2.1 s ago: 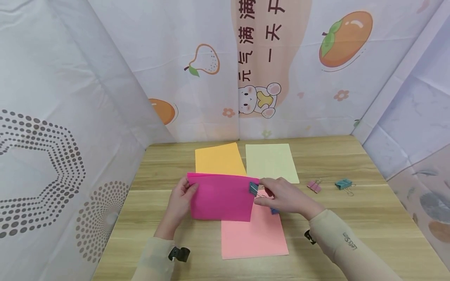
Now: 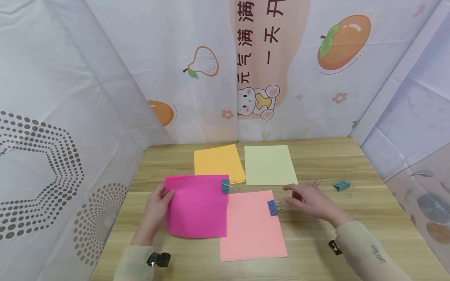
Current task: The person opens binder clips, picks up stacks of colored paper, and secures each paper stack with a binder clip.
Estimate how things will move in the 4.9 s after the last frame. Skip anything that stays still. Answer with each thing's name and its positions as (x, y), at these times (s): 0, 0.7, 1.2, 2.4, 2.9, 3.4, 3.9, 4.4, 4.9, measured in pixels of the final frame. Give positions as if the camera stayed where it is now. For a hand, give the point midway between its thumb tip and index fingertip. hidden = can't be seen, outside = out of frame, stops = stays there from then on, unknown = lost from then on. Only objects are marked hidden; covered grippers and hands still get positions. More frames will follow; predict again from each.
magenta paper stack: (198, 206) (190, 211) (184, 215) (176, 221) (171, 223) stops
teal binder clip: (226, 187) (218, 190) (213, 194) (203, 197) (199, 200) stops
left hand: (169, 189) (162, 193) (158, 196) (150, 203) (146, 206) (141, 207) (138, 207) (146, 201) (157, 191)
right hand: (284, 197) (291, 197) (293, 198) (297, 199) (298, 198) (299, 198) stops

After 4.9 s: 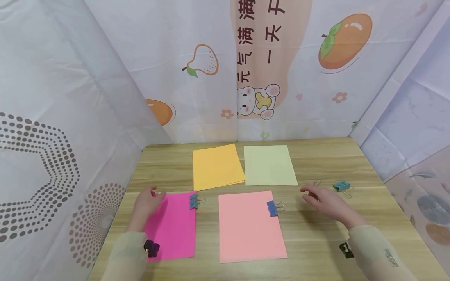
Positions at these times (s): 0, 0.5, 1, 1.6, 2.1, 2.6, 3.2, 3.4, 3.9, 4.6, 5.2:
left hand: (155, 192) (168, 182) (181, 175) (192, 175) (197, 175) (201, 178) stops
right hand: (301, 196) (303, 196) (304, 194) (307, 194) (309, 192) (309, 190) (313, 190) (317, 189) (324, 187) (325, 185) (319, 183)

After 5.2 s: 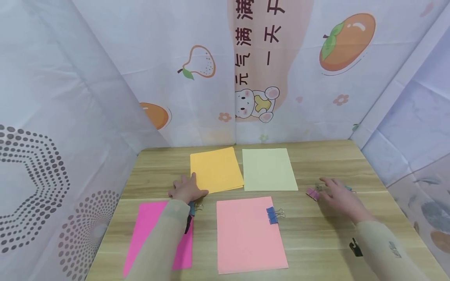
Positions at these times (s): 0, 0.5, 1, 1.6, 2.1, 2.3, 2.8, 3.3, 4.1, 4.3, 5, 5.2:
right hand: (320, 188) (316, 189) (315, 191) (317, 197) (318, 199) (319, 200) (320, 201) (319, 202) (316, 205) (316, 206) stops

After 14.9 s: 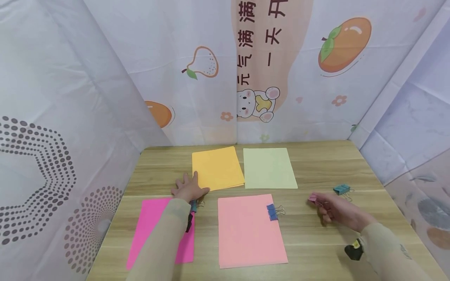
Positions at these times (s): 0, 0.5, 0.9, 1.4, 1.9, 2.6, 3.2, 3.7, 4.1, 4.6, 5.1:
pink binder clip: (313, 198) (317, 192) (315, 192) (313, 192) (310, 191) (306, 189) stops
right hand: (313, 202) (316, 196) (315, 197) (314, 200) (314, 198) (309, 194) (309, 195) (309, 195) (307, 194) (311, 196) (311, 198)

